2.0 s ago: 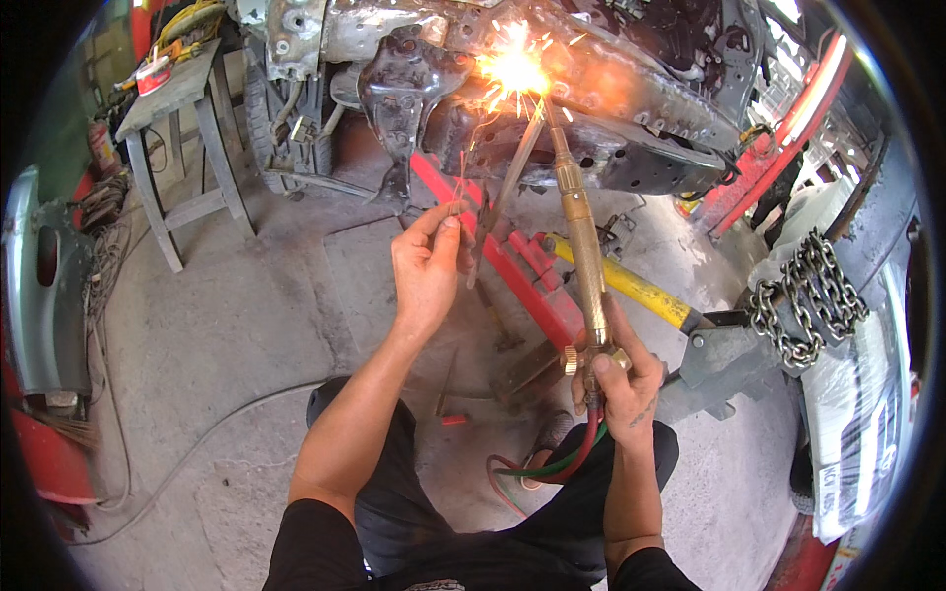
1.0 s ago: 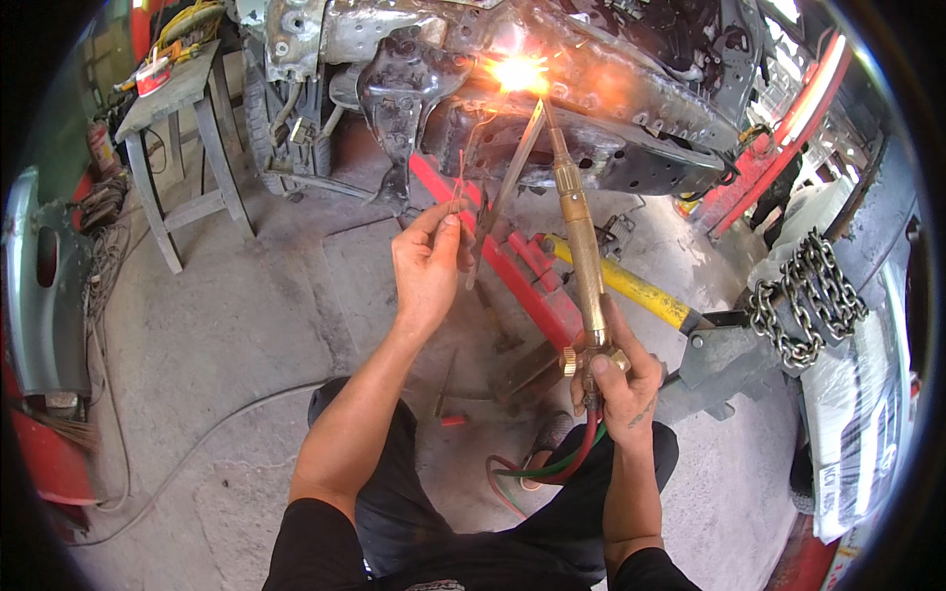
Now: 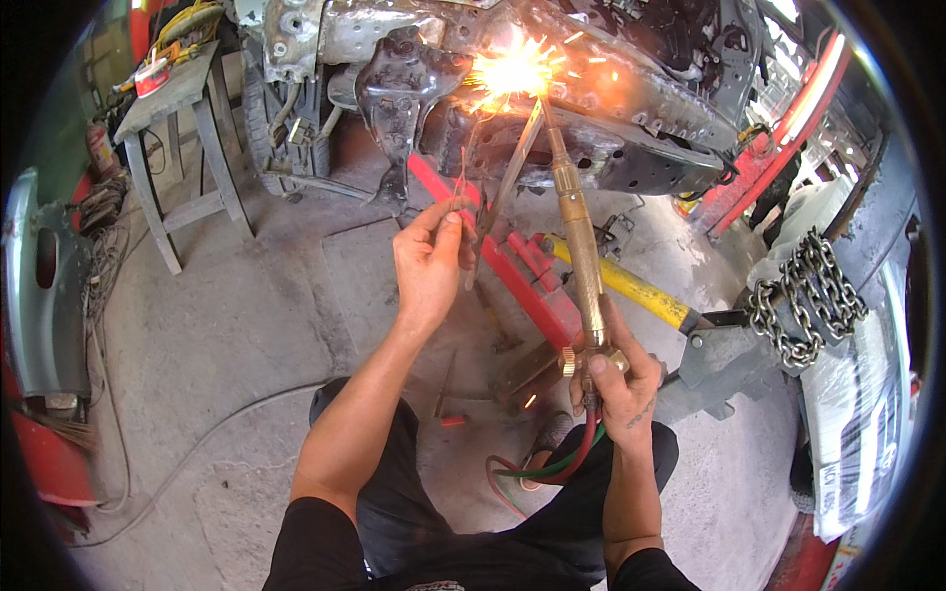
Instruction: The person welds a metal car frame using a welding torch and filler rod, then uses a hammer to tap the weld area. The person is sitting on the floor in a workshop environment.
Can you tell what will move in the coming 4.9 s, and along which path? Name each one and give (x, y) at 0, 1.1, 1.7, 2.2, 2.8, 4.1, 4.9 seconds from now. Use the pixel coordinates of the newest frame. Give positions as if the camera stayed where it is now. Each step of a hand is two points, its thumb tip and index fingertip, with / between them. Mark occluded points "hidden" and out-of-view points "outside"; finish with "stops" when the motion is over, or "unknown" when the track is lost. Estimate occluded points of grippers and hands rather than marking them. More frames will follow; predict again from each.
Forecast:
brass welding torch: (579, 236) (580, 236) (580, 239) (579, 239) (573, 252) (291, 353) (297, 330)
thin filler rod: (466, 165) (466, 168) (468, 165) (467, 165) (456, 193) hidden (239, 300)
yellow-handled hammer: (495, 321) (495, 321) (495, 321) (495, 321) (495, 321) (494, 320) (467, 357)
left hand: (454, 214)/(468, 201) (456, 210)/(470, 197) (456, 211)/(470, 198) (456, 209)/(470, 196) (464, 228)/(485, 227) (254, 322)/(269, 305) (265, 311)/(281, 306)
right hand: (594, 359)/(602, 299) (596, 356)/(602, 301) (593, 358)/(601, 302) (590, 360)/(600, 301) (573, 388)/(580, 326) (483, 352)/(480, 338) (470, 353)/(468, 356)

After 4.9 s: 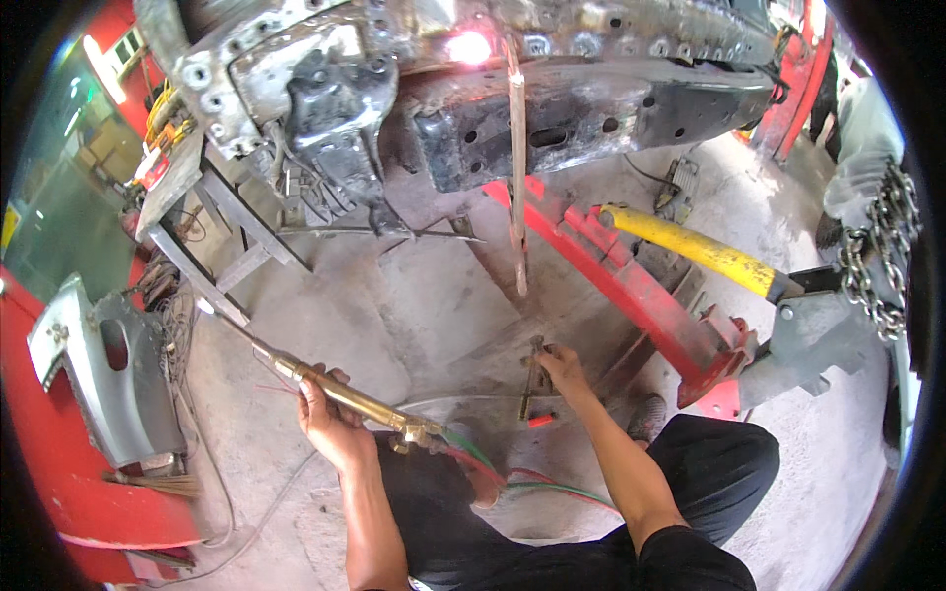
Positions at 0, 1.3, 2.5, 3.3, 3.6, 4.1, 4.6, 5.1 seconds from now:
yellow-handled hammer: (540, 359) (578, 85) (547, 45) (567, 74) (565, 65) (495, 56) (506, 59) (561, 394)
left hand: (300, 381)/(317, 370) (318, 372)/(336, 360) (319, 369)/(339, 359) (320, 376)/(335, 367) (320, 372)/(337, 366) (324, 370)/(341, 366) (318, 368)/(336, 362) (317, 374)/(334, 367)
right hand: (541, 355)/(540, 357) (602, 91)/(617, 50) (568, 43)/(585, 7) (576, 84)/(605, 57) (572, 76)/(605, 55) (520, 60)/(548, 20) (544, 67)/(578, 38) (570, 407)/(581, 402)

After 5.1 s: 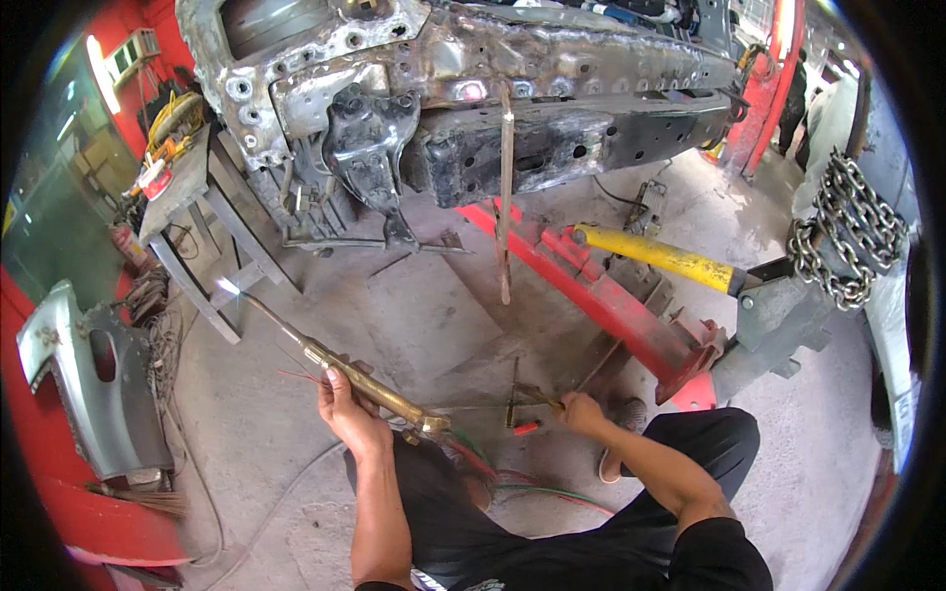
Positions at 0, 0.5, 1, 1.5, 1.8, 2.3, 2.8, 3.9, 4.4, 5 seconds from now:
brass welding torch: (347, 372) (351, 376) (427, 379) (532, 373) (566, 387) (566, 413) (603, 384) (655, 346) (645, 348) (661, 356)
thin filler rod: (296, 365) (298, 371) (362, 361) (517, 347) (540, 361) (542, 392) (560, 378) hidden hidden hidden
left hand: (328, 366)/(342, 362) (338, 378)/(352, 365) (431, 384)/(431, 368) (549, 387)/(547, 373) (577, 395)/(577, 378) (577, 423)/(578, 408) (575, 416)/(582, 405) (473, 404)/(468, 394) (470, 409)/(470, 390) (481, 395)/(474, 378)
right hand: (553, 410)/(563, 406) (533, 396)/(529, 382) (505, 475)/(491, 427) (511, 493)/(517, 447) (542, 504)/(549, 457) (555, 530)/(552, 478) (586, 511)/(587, 458) (633, 469)/(635, 416) (631, 471)/(629, 420) (633, 471)/(637, 417)

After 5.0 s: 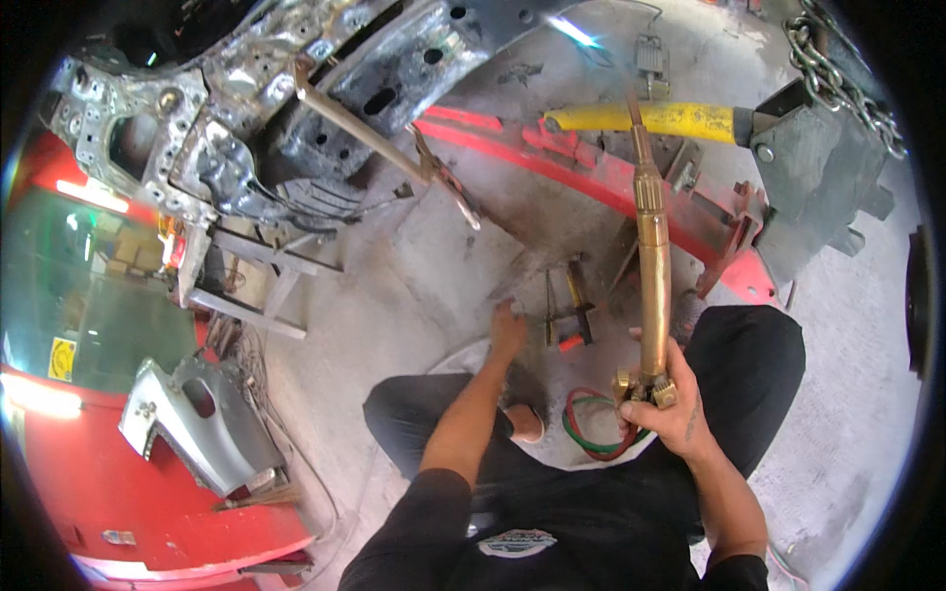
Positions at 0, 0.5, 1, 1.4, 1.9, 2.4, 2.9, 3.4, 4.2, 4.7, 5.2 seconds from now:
brass welding torch: (653, 251) (647, 249) (695, 256) (677, 251) (641, 279) (664, 236) (680, 218) (679, 207) (670, 207) stops
left hand: (519, 314)/(510, 299) (473, 198)/(461, 204) (479, 196)/(465, 200) (481, 197)/(470, 201) (481, 198)/(469, 204) (490, 200)/(483, 199) (484, 217)/(473, 206) (484, 229)/(465, 209) (485, 228)/(461, 208) (468, 211)/(459, 200) (461, 178)/(464, 173)
right hand: (626, 410)/(634, 335) (624, 410)/(631, 340) (653, 412)/(662, 340) (644, 412)/(656, 337) (640, 398)/(643, 343) (650, 274)/(653, 267) (660, 256)/(669, 247) (642, 236)/(659, 227) (630, 230)/(646, 227) (583, 252)/(595, 240) (472, 207)/(473, 172)

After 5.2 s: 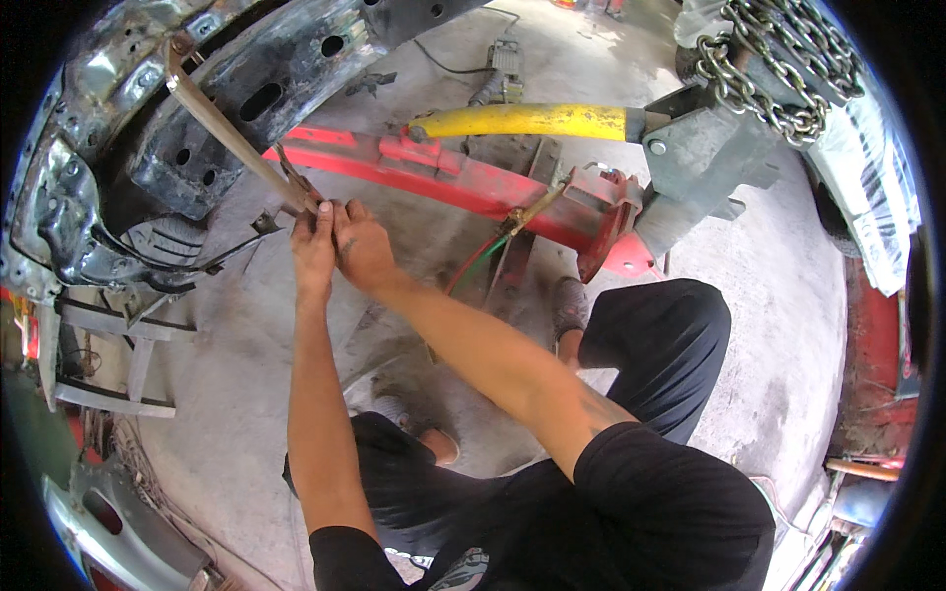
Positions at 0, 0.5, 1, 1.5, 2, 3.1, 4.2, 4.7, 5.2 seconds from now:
long locking clamp pliers: (273, 177) (276, 177) (310, 163) (336, 152) (329, 156) (365, 117) (327, 131) (327, 135) (342, 119)
left hand: (325, 205)/(324, 200) (335, 203)/(324, 203) (342, 199)/(326, 204) (362, 207)/(352, 194) (357, 188)/(333, 188) (374, 143)/(353, 123) (287, 13)/(258, 31) (332, 33)/(308, 63) (373, 108)/(354, 119)
right hand: (336, 237)/(335, 196) (338, 237)/(342, 223) (332, 244)/(339, 225) (337, 239)/(344, 220) (342, 240)/(336, 206) (402, 221)/(377, 168) (387, 222)/(363, 172) (386, 225)/(365, 177) (405, 229)/(382, 179)

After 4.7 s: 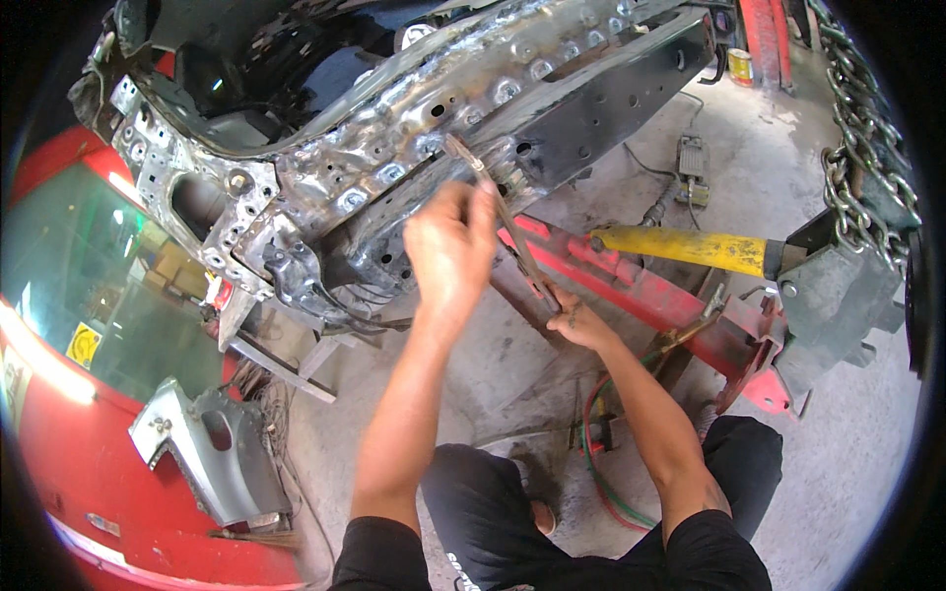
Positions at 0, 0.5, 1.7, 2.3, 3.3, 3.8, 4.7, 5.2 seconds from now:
long locking clamp pliers: (514, 236) (520, 234) (521, 255) (519, 225) (535, 253) (530, 235) (527, 227) (524, 223)
black and yellow screwdriver: (573, 418) (573, 418) (573, 418) (573, 418) (573, 418) (543, 404) (471, 260) (477, 263)
left hand: (490, 188)/(477, 208) (534, 241)/(523, 244) (516, 215)/(506, 237) (524, 222)/(517, 234) (581, 425)/(565, 417) (547, 420)/(542, 419) (469, 284)/(488, 269) (461, 274)/(496, 264)

